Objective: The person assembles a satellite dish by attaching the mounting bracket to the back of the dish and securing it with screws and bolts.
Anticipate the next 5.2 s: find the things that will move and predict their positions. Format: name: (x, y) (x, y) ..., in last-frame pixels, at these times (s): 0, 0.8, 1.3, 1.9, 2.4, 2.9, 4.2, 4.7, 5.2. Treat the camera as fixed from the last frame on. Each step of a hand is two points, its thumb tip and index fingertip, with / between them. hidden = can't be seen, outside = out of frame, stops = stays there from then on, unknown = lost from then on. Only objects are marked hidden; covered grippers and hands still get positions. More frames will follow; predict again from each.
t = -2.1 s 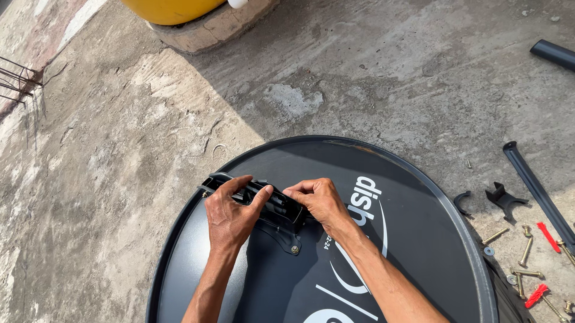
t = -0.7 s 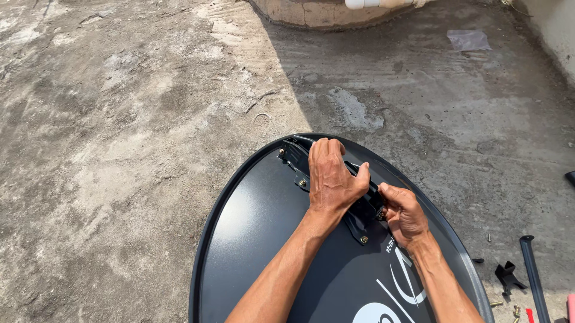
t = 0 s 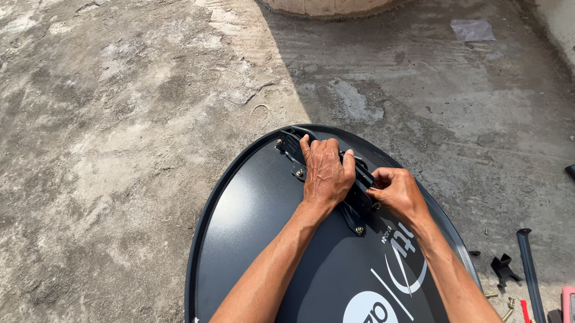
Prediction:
left hand: (351, 153)/(339, 160) (350, 153)/(340, 159) (352, 154)/(342, 149) (348, 155)/(343, 159) (349, 159)/(344, 159) (346, 160)/(341, 162) (366, 164)/(349, 154) (365, 164)/(345, 163) (360, 159)/(345, 162)
right hand: (366, 191)/(369, 191) (366, 196)/(375, 202) (364, 196)/(360, 188) (368, 184)/(365, 188) (367, 185)/(364, 189) (356, 206)/(358, 199) (370, 188)/(363, 185) (368, 185)/(359, 184) (365, 187)/(360, 190)

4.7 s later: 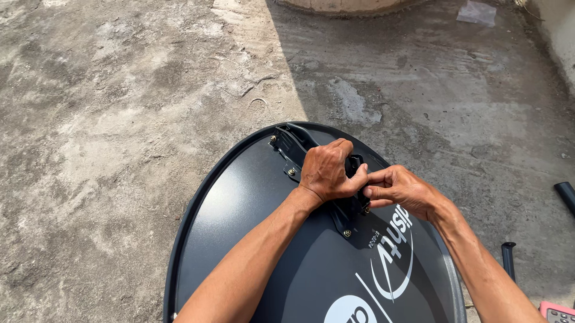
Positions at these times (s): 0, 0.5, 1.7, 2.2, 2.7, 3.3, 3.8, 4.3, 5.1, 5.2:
black metal mounting bracket: (349, 191) (348, 194) (340, 188) (332, 183) (344, 189) (364, 190) (368, 187) (365, 188) (353, 188) (354, 187)
T-handle socket wrench: hidden hidden hidden hidden outside (420, 226) (424, 221) (469, 227) (466, 242) (466, 242)
left hand: (363, 168)/(344, 164) (359, 162)/(343, 163) (348, 158)/(338, 164) (341, 151)/(333, 150) (356, 162)/(344, 162) (367, 160)/(361, 167) (374, 162)/(364, 169) (370, 161)/(364, 167) (369, 165)/(357, 164) (368, 165)/(357, 162)
right hand: (364, 189)/(355, 187) (362, 190)/(356, 193) outside/(491, 315) outside outside (429, 238)/(416, 220) (424, 235)/(410, 218) (468, 239)/(469, 222) (362, 184)/(356, 186) (365, 185)/(359, 188)

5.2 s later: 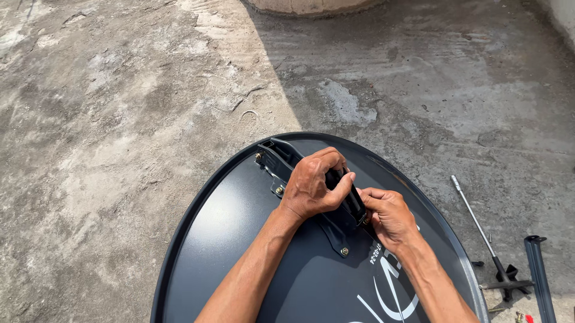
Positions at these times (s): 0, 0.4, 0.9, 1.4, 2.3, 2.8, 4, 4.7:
black metal mounting bracket: (343, 199) (349, 203) (348, 205) (357, 202) (348, 203) (350, 199) (342, 192) (335, 194)
left hand: (352, 176)/(339, 174) (362, 182)/(339, 175) (359, 176)/(344, 168) (361, 175)/(347, 168) (355, 170)/(338, 159) (357, 176)/(329, 188) (353, 168)/(334, 158) (331, 175)/(323, 171)
right hand: (359, 193)/(352, 197) (367, 194)/(360, 196) (373, 190)/(359, 186) (374, 183)/(369, 181) (377, 181)/(364, 177) (370, 191)/(361, 183) (357, 207)/(356, 188) (356, 207)/(354, 192)

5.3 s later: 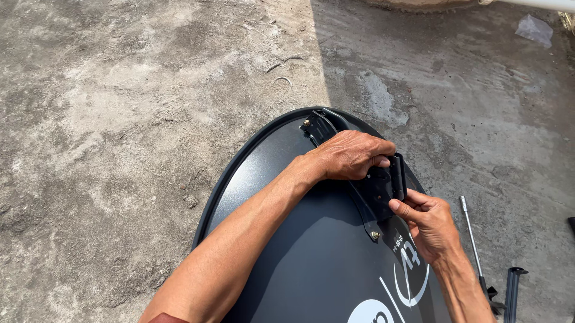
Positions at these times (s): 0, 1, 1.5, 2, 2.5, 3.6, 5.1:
black metal mounting bracket: (378, 185) (381, 193) (379, 191) (383, 192) (381, 199) hidden (379, 202)
T-handle socket wrench: (479, 268) (479, 268) (479, 268) (479, 268) (479, 268) (505, 284) (451, 242)
left hand: (388, 165)/(380, 159) (407, 169)/(383, 164) (398, 161)/(388, 159) (393, 190)/(407, 166) (371, 211)/(395, 193) unknown
right hand: (393, 203)/(390, 190) (404, 197)/(390, 191) (399, 197)/(386, 194) (384, 211)/(385, 189) (420, 239)/(427, 218) (485, 302)/(503, 300) (468, 269)/(447, 257)

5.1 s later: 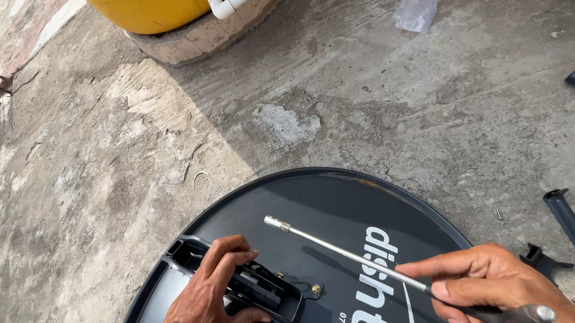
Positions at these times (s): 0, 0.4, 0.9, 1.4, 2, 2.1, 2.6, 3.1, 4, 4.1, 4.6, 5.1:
black metal mounting bracket: (256, 289) (256, 284) (257, 281) (252, 280) (283, 299) (270, 292) (248, 303) (239, 297) (250, 281) (249, 281) (243, 284) (223, 296)
T-handle socket wrench: (382, 269) (394, 251) (381, 266) (380, 267) (568, 258) outside outside stops
left hand: (270, 319)/(258, 251) (271, 316)/(258, 253) (270, 314)/(260, 252) (265, 314)/(257, 251) (271, 294)/(293, 278) (256, 291)/(281, 275) (233, 306)/(272, 263) (226, 304)/(216, 253) (260, 270)/(268, 251) (260, 270)/(268, 251) (243, 258)/(258, 236) (203, 274)/(209, 266)
right hand: (433, 287)/(409, 274) (433, 292)/(411, 275) (435, 298)/(409, 288) (428, 290)/(400, 283) outside outside outside/(552, 313) outside outside outside outside outside

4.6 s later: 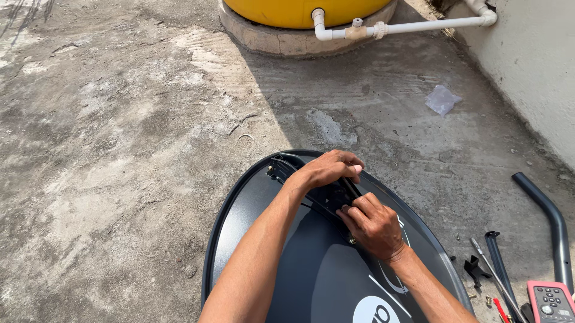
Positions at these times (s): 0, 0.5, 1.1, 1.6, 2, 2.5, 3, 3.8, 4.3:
black metal mounting bracket: (334, 196) (330, 193) (332, 196) (333, 196) (330, 194) (332, 197) (331, 199) (325, 187) (327, 191)
left hand: (356, 173)/(358, 169) (328, 172)/(324, 173) (328, 173)/(324, 174) (329, 173)/(323, 177) (334, 172)/(325, 176) (341, 173)/(334, 183) (323, 202)/(322, 189) (319, 192)/(310, 177) (324, 200)/(316, 180)
right hand: (340, 213)/(345, 209) (335, 216)/(341, 211) (339, 225)/(344, 217) (338, 222)/(352, 213) (336, 203)/(347, 185) (351, 201)/(351, 202) (408, 251)/(408, 242) outside outside

